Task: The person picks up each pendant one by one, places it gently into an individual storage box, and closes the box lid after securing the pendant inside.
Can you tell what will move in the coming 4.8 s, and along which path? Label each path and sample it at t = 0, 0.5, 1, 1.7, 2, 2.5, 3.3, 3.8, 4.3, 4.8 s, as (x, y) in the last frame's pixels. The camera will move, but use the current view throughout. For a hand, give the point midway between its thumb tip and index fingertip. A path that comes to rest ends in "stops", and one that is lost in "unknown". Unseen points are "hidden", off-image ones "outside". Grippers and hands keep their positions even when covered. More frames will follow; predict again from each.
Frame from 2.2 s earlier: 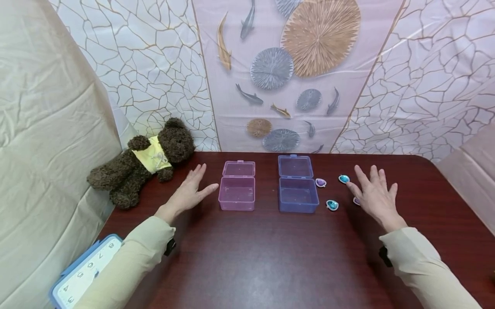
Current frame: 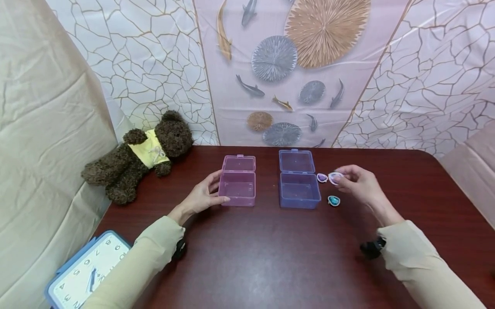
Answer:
purple gem pendant: (336, 178) (248, 179) (229, 187) (227, 199) stops
right hand: (335, 176) (252, 175) (235, 185) (235, 193) (235, 193) (234, 185) (330, 166) (329, 176) stops

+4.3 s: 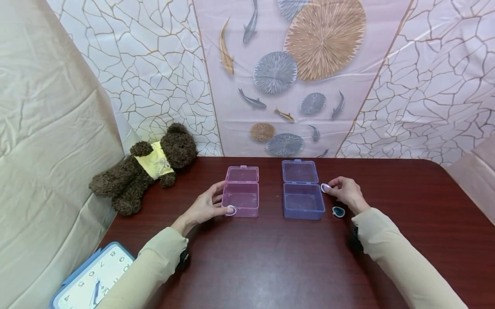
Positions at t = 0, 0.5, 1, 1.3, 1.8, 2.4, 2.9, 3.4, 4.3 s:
purple gem pendant: (326, 188) (324, 185) (324, 184) (324, 184) (328, 184) (310, 168) (243, 187) (232, 195) (231, 198)
right hand: (331, 187) (333, 188) (330, 184) (328, 183) (333, 183) (315, 166) (249, 183) (240, 192) (239, 194)

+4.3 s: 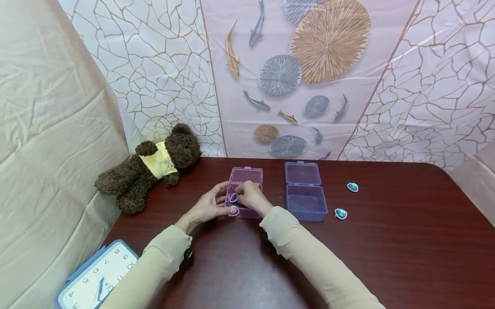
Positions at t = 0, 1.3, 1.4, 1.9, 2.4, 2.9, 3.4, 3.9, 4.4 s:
teal gem pendant: (340, 214) (340, 214) (340, 214) (340, 213) (341, 213) (343, 209) (312, 190) (298, 201) (293, 209)
left hand: (238, 195) (288, 196) (294, 198) (297, 197) stops
right hand: (242, 195) (345, 198) (344, 202) (341, 210) (343, 211) (345, 205) (316, 187) (301, 198) (298, 206)

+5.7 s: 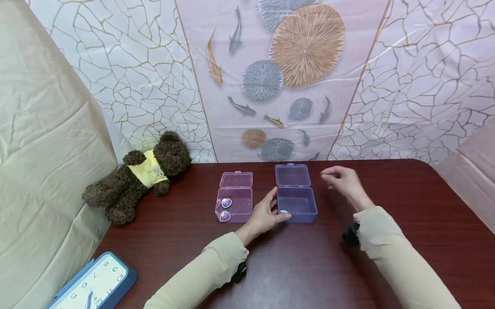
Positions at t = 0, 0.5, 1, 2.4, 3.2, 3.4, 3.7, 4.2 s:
teal gem pendant: hidden (341, 186) (340, 186) (283, 202) stops
right hand: (325, 177) (346, 183) (342, 185) (289, 199) (292, 197) (299, 189) (315, 175) (317, 182)

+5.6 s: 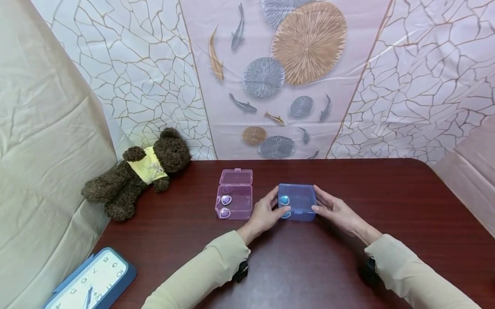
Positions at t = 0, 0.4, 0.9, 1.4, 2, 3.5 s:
left hand: (288, 195) (285, 190) (228, 191) (228, 196) stops
right hand: (316, 195) (318, 192) (278, 175) (260, 174) (254, 174) (253, 196)

